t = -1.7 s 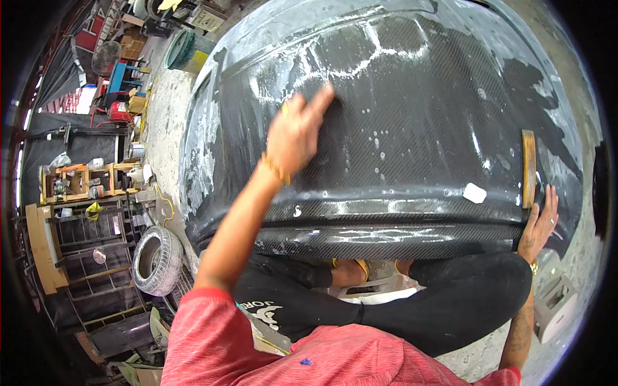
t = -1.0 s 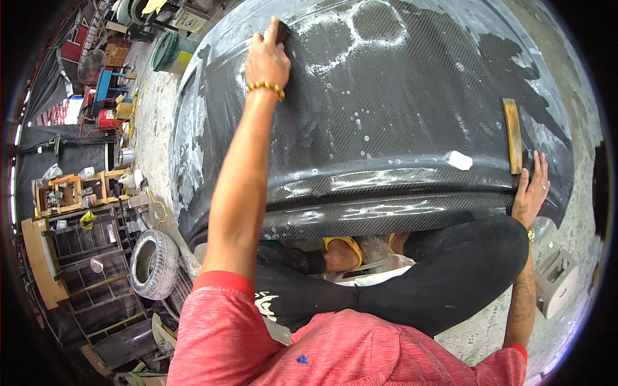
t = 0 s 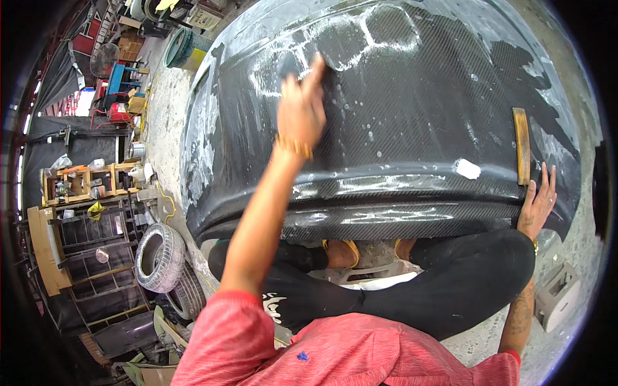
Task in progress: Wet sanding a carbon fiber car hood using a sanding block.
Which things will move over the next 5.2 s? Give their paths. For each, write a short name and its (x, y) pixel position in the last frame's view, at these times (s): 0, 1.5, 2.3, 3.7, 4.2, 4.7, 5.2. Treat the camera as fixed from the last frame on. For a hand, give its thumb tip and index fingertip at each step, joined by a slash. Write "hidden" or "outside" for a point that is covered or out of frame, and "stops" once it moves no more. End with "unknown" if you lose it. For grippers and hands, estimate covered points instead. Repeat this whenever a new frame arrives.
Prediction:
dark sanding block wrapped in sandpaper: (318, 74) (348, 56) (335, 61) (327, 161) (317, 129) (299, 90) (273, 68)
left hand: (314, 86)/(317, 55) (341, 67)/(351, 38) (326, 79)/(342, 52) (324, 159)/(352, 137) (310, 129)/(330, 103) (290, 100)/(299, 75) (268, 82)/(271, 58)

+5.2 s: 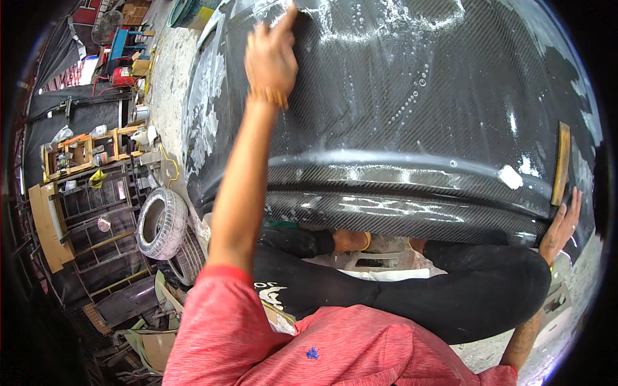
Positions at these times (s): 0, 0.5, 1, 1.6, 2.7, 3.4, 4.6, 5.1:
dark sanding block wrapped in sandpaper: (295, 24) (275, 22) (247, 16) (249, 38) (271, 45) (277, 127) (242, 52) (242, 57)
left hand: (287, 40)/(293, 12) (274, 44)/(271, 15) (252, 33)/(241, 11) (251, 54)/(242, 28) (269, 56)/(272, 35) (276, 125)/(289, 103) (248, 65)/(241, 41) (246, 68)/(236, 43)

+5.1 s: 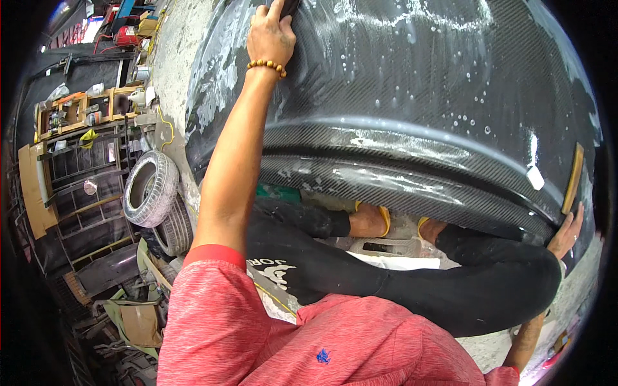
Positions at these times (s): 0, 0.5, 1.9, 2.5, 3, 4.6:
dark sanding block wrapped in sandpaper: (287, 8) (285, 8) (324, 43) (336, 45) (341, 46) outside
left hand: (287, 20)/outside (292, 25)/outside (317, 47)/(313, 14) (328, 48)/(332, 16) (332, 53)/(342, 20) outside

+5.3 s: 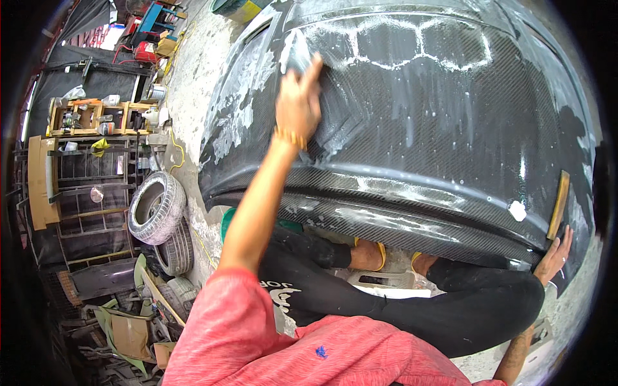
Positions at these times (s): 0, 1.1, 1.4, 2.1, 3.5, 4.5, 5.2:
dark sanding block wrapped in sandpaper: (313, 73) (324, 128) (316, 33) (309, 74) (328, 149) (492, 141) (498, 151)
white rectangular sponge: hidden hidden hidden hidden (246, 226) (341, 79) (285, 163)
left hand: (313, 89)/(316, 61) (320, 128)/(332, 103) (313, 45)/(320, 22) (305, 84)/(317, 58) (247, 225)/(244, 223) (332, 84)/(339, 82) (280, 161)/(277, 147)
right hand: (560, 240)/(569, 226) (560, 240)/(570, 226) (561, 237)/(570, 225) (561, 235)/(571, 224) (345, 151)/(319, 123) (492, 167)/(501, 148) (495, 175)/(510, 160)

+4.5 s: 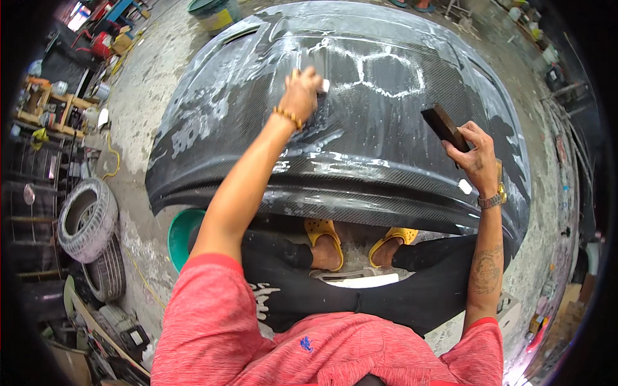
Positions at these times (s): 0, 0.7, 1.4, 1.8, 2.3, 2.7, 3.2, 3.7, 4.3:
dark sanding block wrapped in sandpaper: (446, 129) (453, 132) (458, 138) (465, 140) (465, 144) (465, 140) stops
white rectangular sponge: (320, 86) (256, 157) (312, 49) (287, 169) (309, 31) (308, 149) (286, 124) (296, 119) (316, 47)
left hand: (311, 89)/(317, 88) (253, 153)/(251, 139) (302, 48)/(312, 43) (275, 163)/(290, 153) (298, 34)/(303, 28) (296, 147)/(305, 142) (279, 131)/(267, 119) (292, 126)/(288, 113) (303, 52)/(305, 47)
right hand: (448, 146)/(452, 134) (453, 148)/(461, 139) (461, 152)/(466, 140) (470, 156)/(476, 146) (472, 158)/(475, 148) (472, 158)/(476, 147) (473, 156)/(478, 150) (472, 158)/(478, 150) (470, 155)/(474, 146)

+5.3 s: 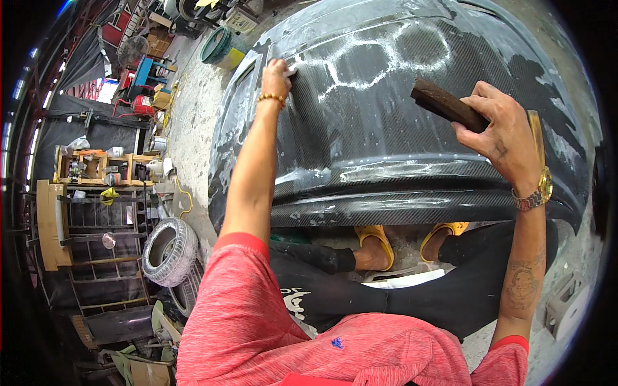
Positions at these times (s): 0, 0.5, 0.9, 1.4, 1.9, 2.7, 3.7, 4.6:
dark sanding block wrapped in sandpaper: (449, 106) (440, 107) (446, 101) (441, 102) (441, 120) (393, 230) (389, 222) (374, 231)
white rectangular sponge: (289, 70) (284, 172) (300, 42) (338, 159) (232, 259) (241, 273) hidden hidden
left hand: (283, 77)/(286, 70) (282, 177)/(284, 167) (299, 51)/(299, 44) (327, 159)/(333, 152) (231, 257)/(222, 250) (385, 248)/(387, 213) (385, 233)/(390, 194) (363, 251)/(375, 203)
right hand: (463, 125)/(470, 111) (455, 128)/(461, 112) (461, 121)/(466, 102) (456, 124)/(460, 106) (451, 141)/(461, 126) (411, 242)/(419, 192) (414, 225)/(417, 197) (400, 233)/(395, 207)

